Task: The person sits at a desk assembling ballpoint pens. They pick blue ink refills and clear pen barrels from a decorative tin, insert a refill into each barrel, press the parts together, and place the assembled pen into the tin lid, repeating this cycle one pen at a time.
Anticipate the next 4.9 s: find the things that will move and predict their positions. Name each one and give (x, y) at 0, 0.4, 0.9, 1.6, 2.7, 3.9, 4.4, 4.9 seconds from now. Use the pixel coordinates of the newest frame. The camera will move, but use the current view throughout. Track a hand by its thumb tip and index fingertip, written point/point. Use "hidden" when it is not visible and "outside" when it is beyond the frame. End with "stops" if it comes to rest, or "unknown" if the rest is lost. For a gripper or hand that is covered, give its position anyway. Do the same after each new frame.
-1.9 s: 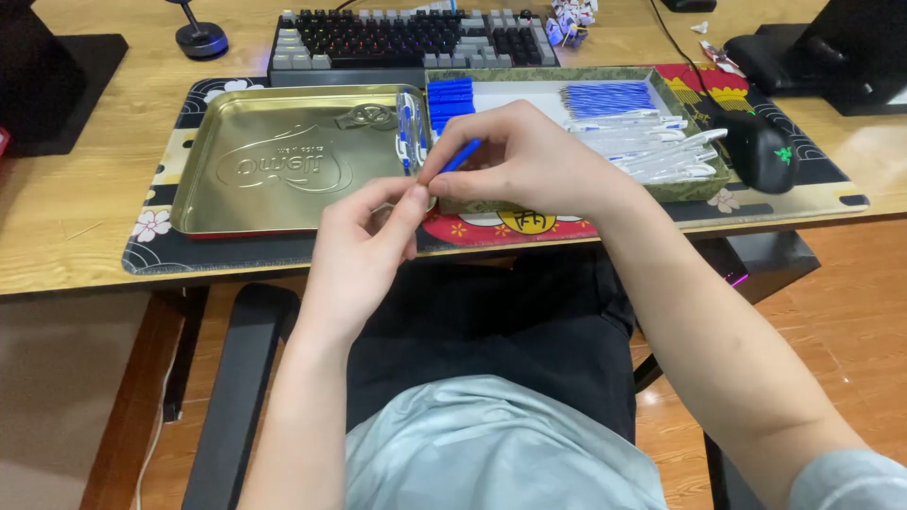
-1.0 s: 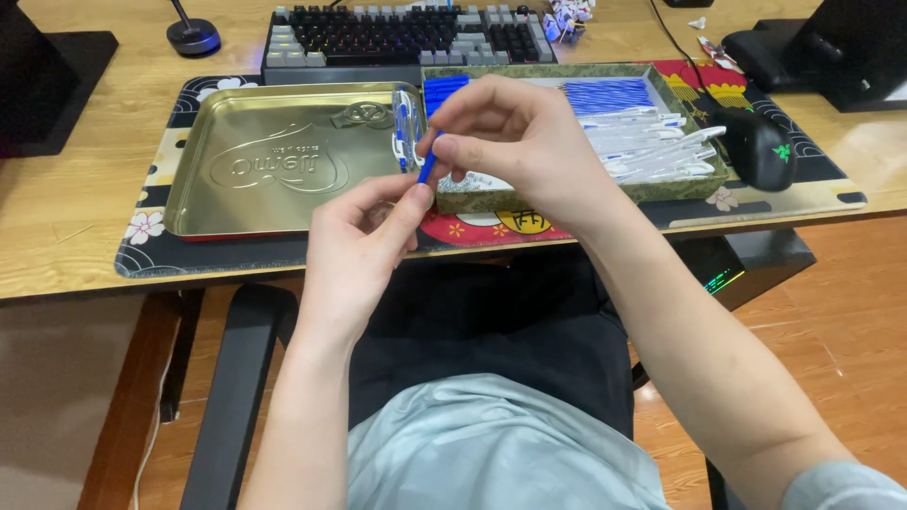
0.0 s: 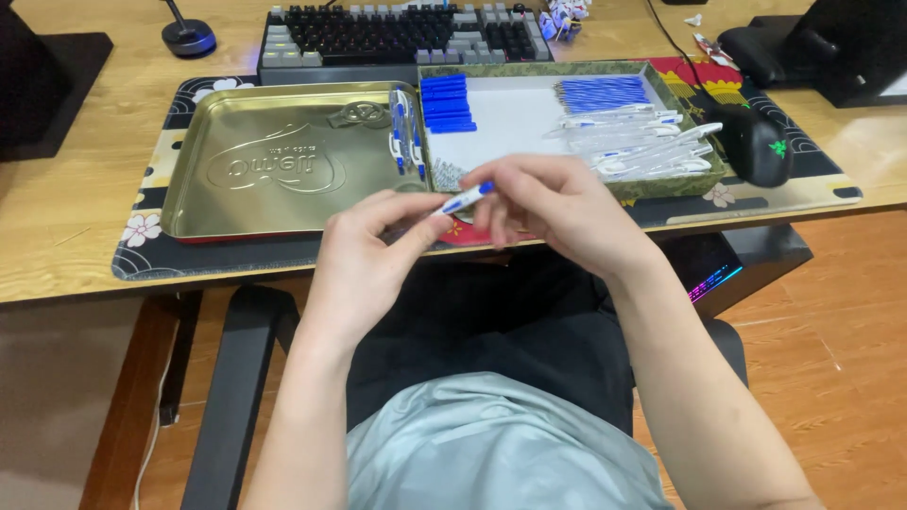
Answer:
clear pen barrel with white clip: (451, 207) (474, 230) (459, 198) (376, 118) (397, 119) (386, 125) stops
blue pen plunger: (485, 187) (515, 212) (498, 175) hidden hidden hidden hidden hidden
left hand: (447, 222)/(449, 200) (475, 234)/(482, 215) (450, 210)/(460, 190) (363, 128)/(374, 120) (405, 113)/(383, 142) (409, 135)/(397, 115) (408, 139)/(396, 116) (411, 138)/(406, 114)
right hand: (499, 170)/(463, 182) (537, 188)/(480, 205) (539, 168)/(483, 154) (602, 138)/(580, 130) (644, 163)/(632, 162) (636, 160)/(627, 166) (625, 173)/(616, 166) (636, 164)/(637, 167)

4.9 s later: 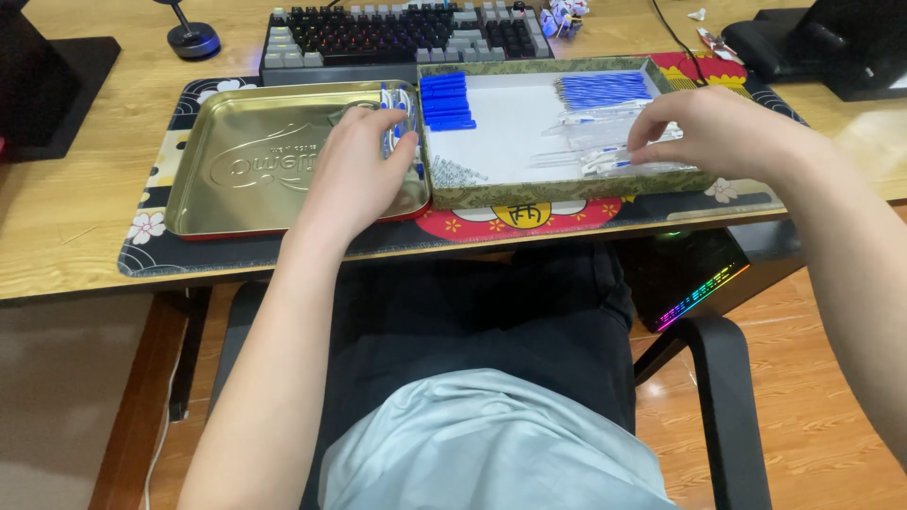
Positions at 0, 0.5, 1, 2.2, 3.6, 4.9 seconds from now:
clear pen barrel with white clip: (602, 153) (516, 144) (332, 131) (340, 168) (404, 196) (417, 205)
left hand: (409, 134)/(405, 111) (461, 161)/(480, 146) (320, 144)/(317, 131) (311, 142)/(337, 157) (419, 191)/(432, 163) (438, 203)/(452, 167)
right hand: (635, 157)/(637, 161) (546, 101)/(555, 85) (454, 172)/(449, 170) (492, 150)/(483, 152) (578, 76)/(576, 84) (604, 76)/(601, 72)

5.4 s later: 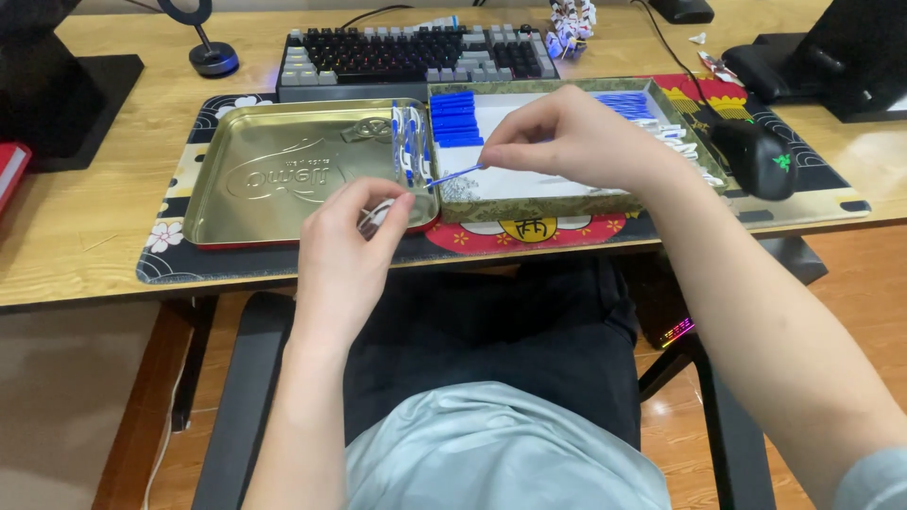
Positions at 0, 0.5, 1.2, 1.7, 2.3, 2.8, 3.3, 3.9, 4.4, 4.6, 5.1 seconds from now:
clear pen barrel with white clip: (374, 218) (381, 223) (406, 221) (369, 215) (378, 222) (378, 221) (377, 223) (342, 221) (349, 222) (353, 223) (396, 238)
blue pen plunger: (461, 143) (461, 143) (461, 143) (458, 144) (456, 144) (467, 150) (411, 267) (366, 403) (384, 423) (383, 361) (468, 218)
left hand: (405, 199)/(408, 205) (419, 202)/(426, 204) (442, 216)/(442, 199) (403, 195)/(408, 187) (411, 207)/(416, 198) (409, 208)/(411, 200) (409, 206)/(411, 199) (369, 204)/(371, 203) (375, 207)/(383, 210) (384, 206)/(390, 199) (436, 213)/(449, 216)
right hand: (485, 160)/(480, 167) (484, 162)/(482, 180) (482, 176)/(471, 178) (436, 147)/(428, 135) (465, 150)/(461, 143) (487, 162)/(471, 147) (464, 181)/(434, 159) (374, 388)/(356, 357) (399, 417)/(385, 418) (400, 364)/(372, 351) (469, 221)/(459, 208)

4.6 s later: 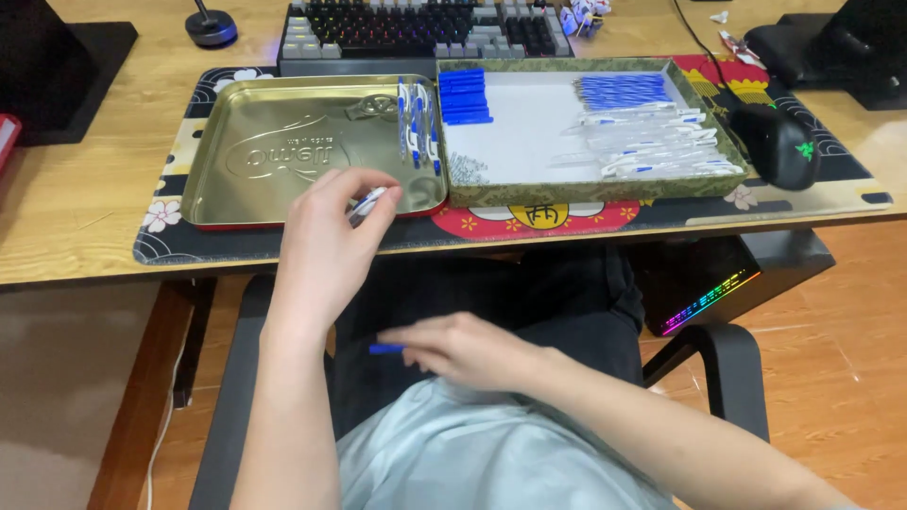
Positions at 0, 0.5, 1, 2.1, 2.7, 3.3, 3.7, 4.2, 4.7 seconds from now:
clear pen barrel with white clip: (361, 207) (408, 225) (450, 238) (459, 232) (464, 232) (476, 206) (341, 118) (334, 128) (378, 124)
blue pen plunger: (390, 348) (483, 204) (520, 206) (518, 196) (503, 212) (500, 184) (344, 39) hidden hidden
left hand: (394, 189)/(400, 183) (450, 199)/(464, 202) (495, 226)/(500, 217) (496, 221)/(501, 199) (501, 224)/(507, 211) (493, 209)/(497, 182) (342, 57)/(360, 67) (317, 147)/(324, 127) (356, 150)/(371, 148)
right hand: (407, 353)/(379, 339) (483, 208)/(472, 193) (517, 210)/(503, 195) (534, 193)/(541, 169) (514, 212)/(518, 199) (533, 222)/(519, 159) (521, 218)/(494, 181) (521, 230)/(497, 191) (611, 115)/(593, 109)

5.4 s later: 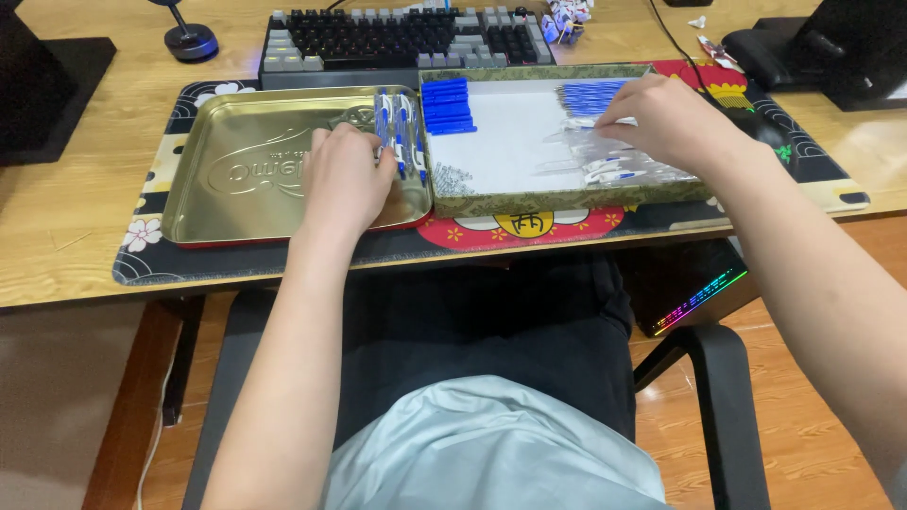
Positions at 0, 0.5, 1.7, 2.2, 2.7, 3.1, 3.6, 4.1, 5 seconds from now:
clear pen barrel with white clip: (609, 125) (529, 84) (386, 175) (356, 222) (389, 199) (394, 215) (392, 214) (387, 207) (386, 209)
small metal spring: hidden hidden hidden (464, 145) (417, 176) (419, 185) (421, 183) hidden hidden
left hand: (386, 148)/(380, 151) (412, 111)/(420, 109) (344, 165)/(355, 154) (337, 160)/(341, 133) (406, 183)/(415, 180) (424, 199)/(433, 195) (423, 197)/(429, 182) (414, 189)/(430, 182) (417, 194)/(434, 190)
right hand: (606, 130)/(600, 131) (575, 50)/(567, 47) (454, 166)/(459, 178) (469, 148)/(465, 154) (423, 175)/(425, 172) (422, 180)/(423, 181) (431, 176)/(424, 170) (418, 184)/(411, 165) (595, 92)/(593, 95)

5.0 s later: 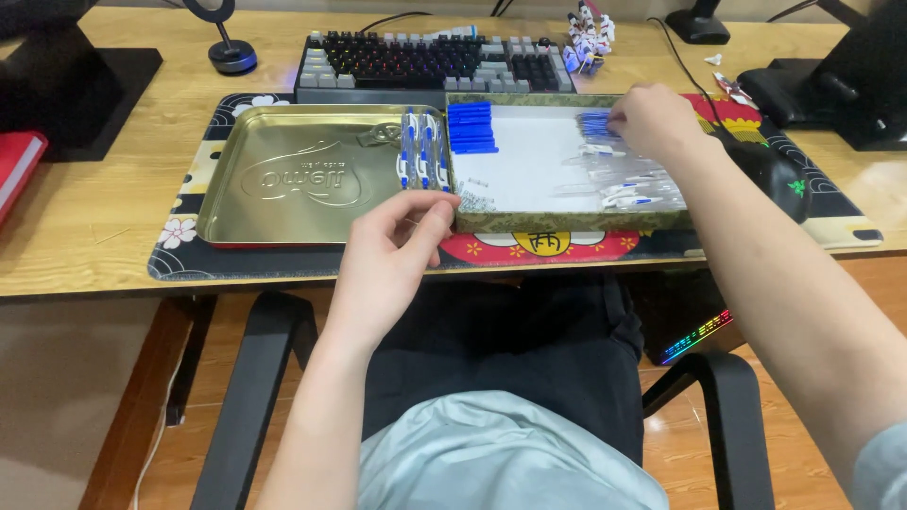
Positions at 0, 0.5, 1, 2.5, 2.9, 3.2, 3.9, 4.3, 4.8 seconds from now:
blue ink refill: hidden (611, 117) (500, 168) hidden hidden hidden hidden hidden hidden
blue pen plunger: (476, 150) (476, 150) (476, 150) (486, 155) (476, 145) (470, 169) (459, 181) hidden hidden
left hand: (446, 208)/(461, 206) (444, 209)/(459, 207) (428, 204)/(432, 209) (445, 212)/(450, 212) (440, 201)/(446, 195) (428, 191)/(445, 192) (447, 203)/(453, 196) (445, 202)/(447, 196) (443, 202)/(450, 223)
right hand: (614, 120)/(611, 123) (625, 127)/(625, 125) (493, 165)/(502, 177) (496, 155)/(499, 160) (471, 152)/(447, 115) (462, 181)/(443, 182) (466, 169)/(462, 169) (452, 190)/(432, 196) (462, 235)/(431, 192)

